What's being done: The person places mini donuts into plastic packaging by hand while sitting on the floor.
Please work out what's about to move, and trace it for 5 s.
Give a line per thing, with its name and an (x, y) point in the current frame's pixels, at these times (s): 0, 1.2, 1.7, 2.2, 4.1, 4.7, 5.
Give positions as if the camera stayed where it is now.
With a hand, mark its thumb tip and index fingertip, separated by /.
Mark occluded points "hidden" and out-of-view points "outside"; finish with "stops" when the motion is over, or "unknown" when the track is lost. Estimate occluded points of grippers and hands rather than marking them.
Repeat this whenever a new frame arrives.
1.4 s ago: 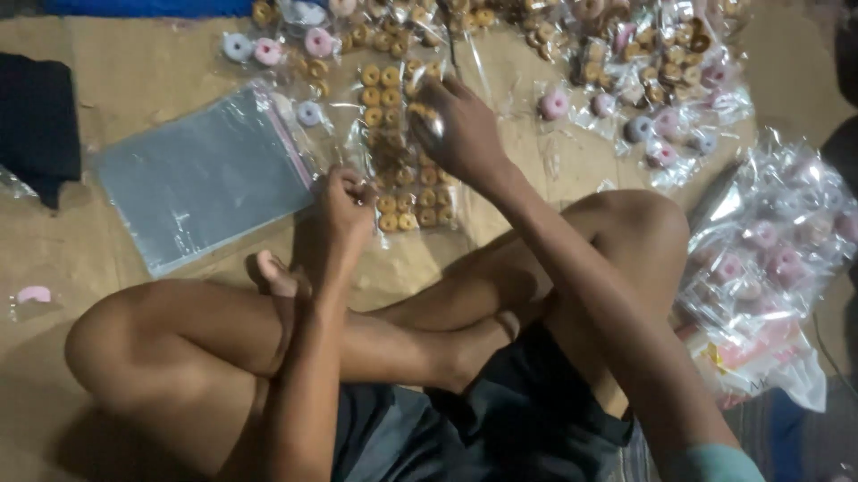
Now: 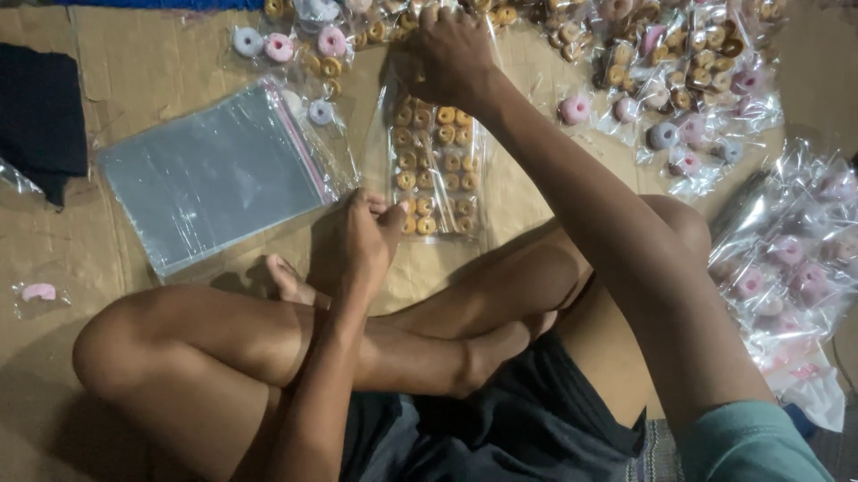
large clear bag filled with brown mini donuts: (434, 161) (451, 159) (399, 155) (387, 176) (809, 256) (824, 254) (824, 254)
left hand: (399, 206)/(385, 205) (409, 205)/(404, 195) (330, 150)/(322, 140) (294, 158)/(296, 149) (762, 291)/(728, 293) (726, 359)/(715, 344) (384, 248)/(386, 239)
right hand: (404, 77)/(402, 30) (480, 77)/(476, 81) (490, 104)/(488, 91) (477, 135)/(478, 131) unknown

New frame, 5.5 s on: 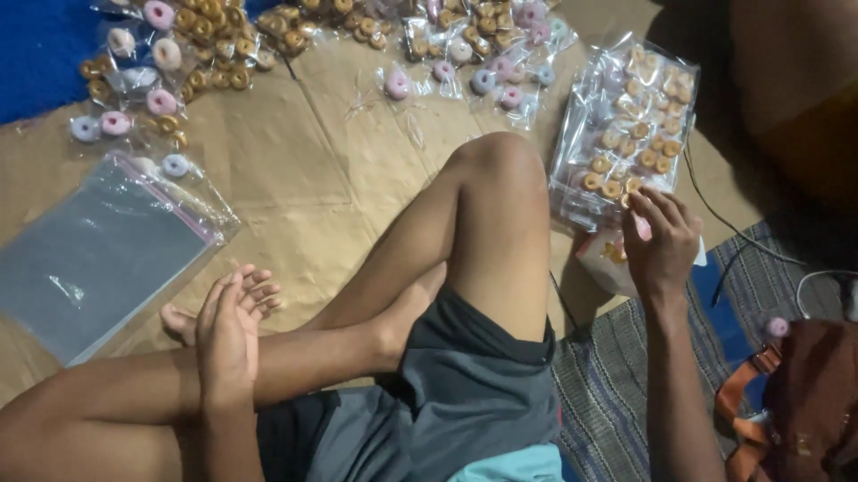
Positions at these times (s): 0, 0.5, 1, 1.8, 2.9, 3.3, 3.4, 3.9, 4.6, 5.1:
clear plastic packaging bag: hidden hidden hidden (173, 200) (270, 162) (257, 152) (255, 155) (266, 168) (264, 217) (264, 217)
small packet of four brown donuts: hidden hidden hidden hidden hidden hidden hidden (367, 5) (397, 86) (429, 77)
small packet of four brown donuts: hidden hidden hidden hidden hidden hidden hidden (361, 15) (391, 92) (386, 103)
left hand: (236, 279)/(250, 268) (238, 282)/(250, 270) (237, 283)/(250, 270) (205, 225)/(197, 216) (304, 231)/(301, 215) (293, 226)/(293, 203) (292, 225)/(292, 202) (306, 231)/(298, 210) (345, 291)/(332, 293) (326, 285)/(315, 277)
right hand: (623, 208)/(629, 192) (627, 207)/(631, 195) (625, 217)/(636, 212) (303, 221)/(274, 195) (325, 99)/(309, 69) (301, 11)/outside (309, 9)/outside (351, 17)/outside (389, 74)/(405, 62) (413, 82)/(424, 75)

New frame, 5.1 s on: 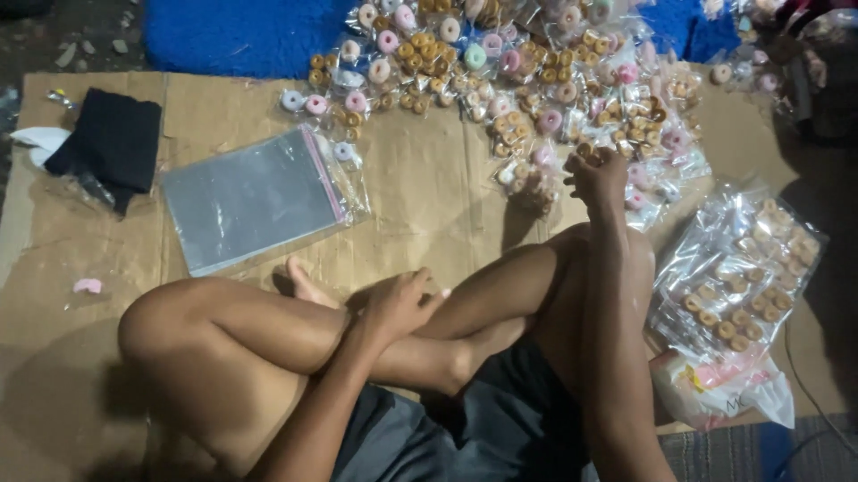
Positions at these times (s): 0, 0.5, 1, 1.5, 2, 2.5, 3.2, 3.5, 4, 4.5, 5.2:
clear plastic packaging bag: (422, 214) (438, 183) (439, 189) (428, 182) (416, 167) (400, 167) (407, 158) (419, 149) (429, 174) (420, 190) (425, 183)
small packet of four brown donuts: (585, 161) (518, 177) (467, 236) (449, 227) (451, 191) (438, 176) (424, 154) (433, 136) (438, 155) (431, 171) (445, 151)
small packet of four brown donuts: (540, 168) (533, 176) (525, 183) stops
left hand: (443, 295)/(430, 285) (429, 230)/(423, 213) (430, 221)/(426, 219) (429, 214)/(433, 210) (429, 204)/(433, 199) (433, 201)/(435, 197) (453, 218)/(458, 215) (462, 223)/(450, 204) (420, 202)/(418, 205) (404, 200)/(405, 204) (397, 198)/(397, 202)
right hand: (570, 160)/(580, 158) (526, 190)/(531, 176) (466, 240)/(460, 238) (459, 238)/(447, 226) (467, 224)/(465, 191) (457, 215)/(459, 176) (442, 203)/(446, 154) (443, 173)/(453, 136) (442, 201)/(444, 152) (426, 215)/(419, 195) (423, 206)/(429, 192)

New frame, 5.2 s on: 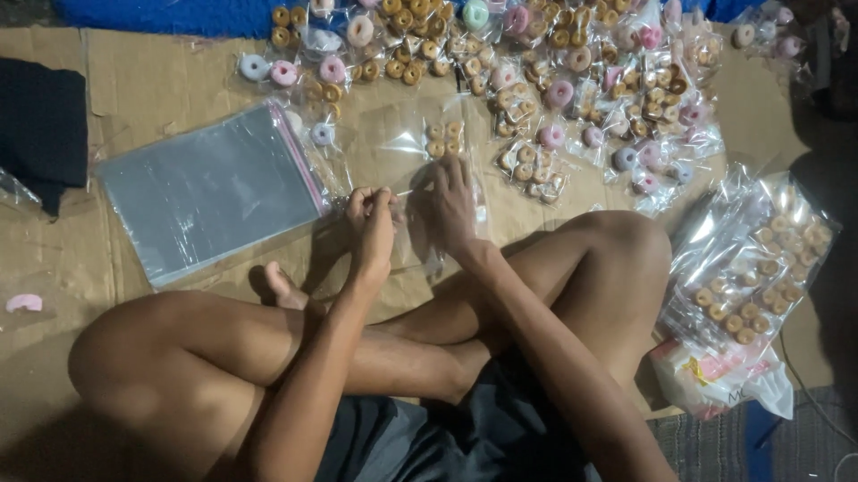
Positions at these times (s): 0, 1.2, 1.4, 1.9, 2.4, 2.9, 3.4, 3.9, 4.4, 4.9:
small packet of four brown donuts: (445, 139) (464, 118) (463, 116) (455, 121) (438, 132) stops
small packet of four brown donuts: (530, 165) (530, 165) (530, 165) (530, 165) (530, 165) (528, 164) (485, 261) (439, 195) (423, 172) (399, 168)
left hand: (388, 190)/(387, 194) (400, 199)/(401, 201) (394, 167)/(389, 173) (393, 175)/(397, 179) (375, 170)/(379, 174) (439, 258)/(440, 240) (443, 230)/(443, 230) (462, 226)/(456, 227) (394, 189)/(386, 200) (381, 183)/(361, 169)
right hand: (416, 195)/(423, 180) (443, 182)/(446, 139) (437, 188)/(435, 143) (434, 176)/(439, 139) (459, 269)/(449, 228) (521, 173)/(530, 158) (499, 253)/(489, 234) (457, 225)/(463, 187) (447, 200)/(440, 181) (413, 208)/(403, 184)

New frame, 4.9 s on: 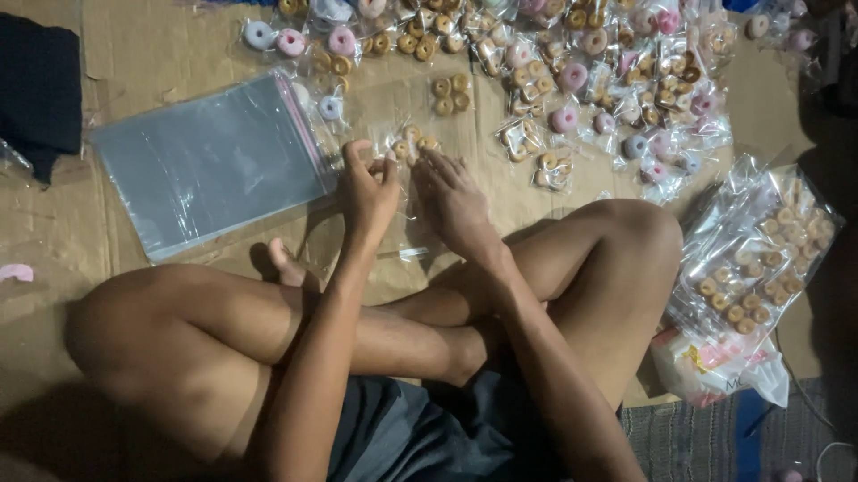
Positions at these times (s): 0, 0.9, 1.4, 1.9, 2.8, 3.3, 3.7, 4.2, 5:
clear plastic packaging bag: (416, 161) (434, 157) (442, 162) (436, 187) (428, 165) (432, 164) (422, 164) (424, 154) (426, 171)
small packet of four brown donuts: (414, 143) (410, 97) (413, 125) stops
small packet of four brown donuts: (552, 171) (552, 171) (552, 171) (552, 171) (491, 231) (476, 180) (447, 161) (437, 133) (446, 146)
left hand: (390, 161)/(370, 146) (391, 166)/(386, 160) (394, 162)/(392, 164) (388, 153)/(389, 156) (445, 225)/(434, 225) (453, 205)/(456, 200) (467, 205)/(465, 202) (480, 200)/(479, 200) (403, 202)/(396, 210)
right hand: (422, 189)/(412, 164) (413, 174)/(407, 125) (408, 185)/(411, 139) (534, 199)/(536, 184) (504, 231)/(506, 219) (467, 224)/(474, 193) (446, 224)/(438, 187) (430, 171)/(419, 152) (433, 222)/(444, 169)

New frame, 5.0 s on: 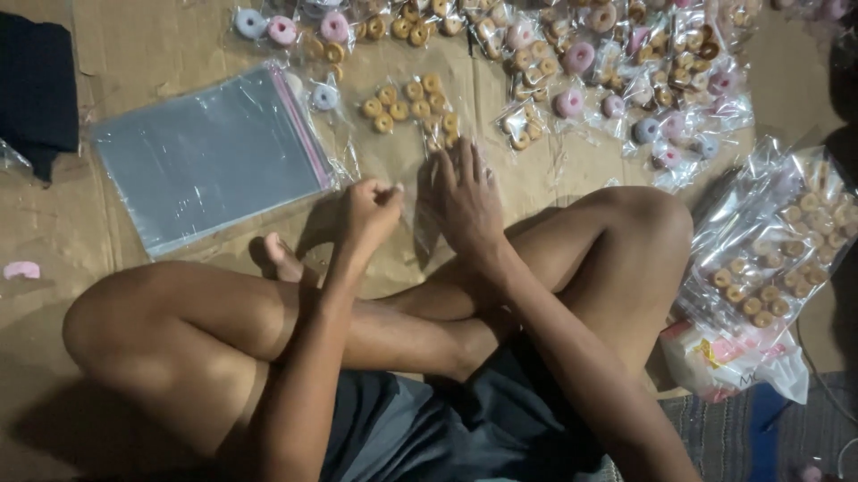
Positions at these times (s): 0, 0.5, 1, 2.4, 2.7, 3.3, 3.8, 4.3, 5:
clear plastic packaging bag: (422, 158) (429, 163) (439, 163) (431, 155) (443, 159) (439, 161) (434, 159) stops
small packet of four brown donuts: (385, 108) (397, 120) (407, 115) (391, 106) stops
small packet of four brown donuts: (523, 126) (523, 126) (523, 126) (523, 126) (523, 126) (523, 126) (523, 126) (529, 141) (461, 253)
left hand: (398, 191)/(392, 200) (425, 164)/(427, 147) (435, 161)/(441, 126) (373, 131)/(345, 114) (386, 140)/(388, 135) (379, 138)/(377, 135) (362, 131)/(348, 131) (432, 234)/(431, 220) (440, 215)/(439, 215)
right hand: (431, 211)/(440, 156) (437, 218)/(442, 165) (427, 205)/(443, 160) (397, 188)/(399, 137) (389, 172)/(386, 126) (396, 178)/(401, 125) (519, 171)/(514, 157) (516, 154)/(553, 119) (476, 242)/(469, 231)

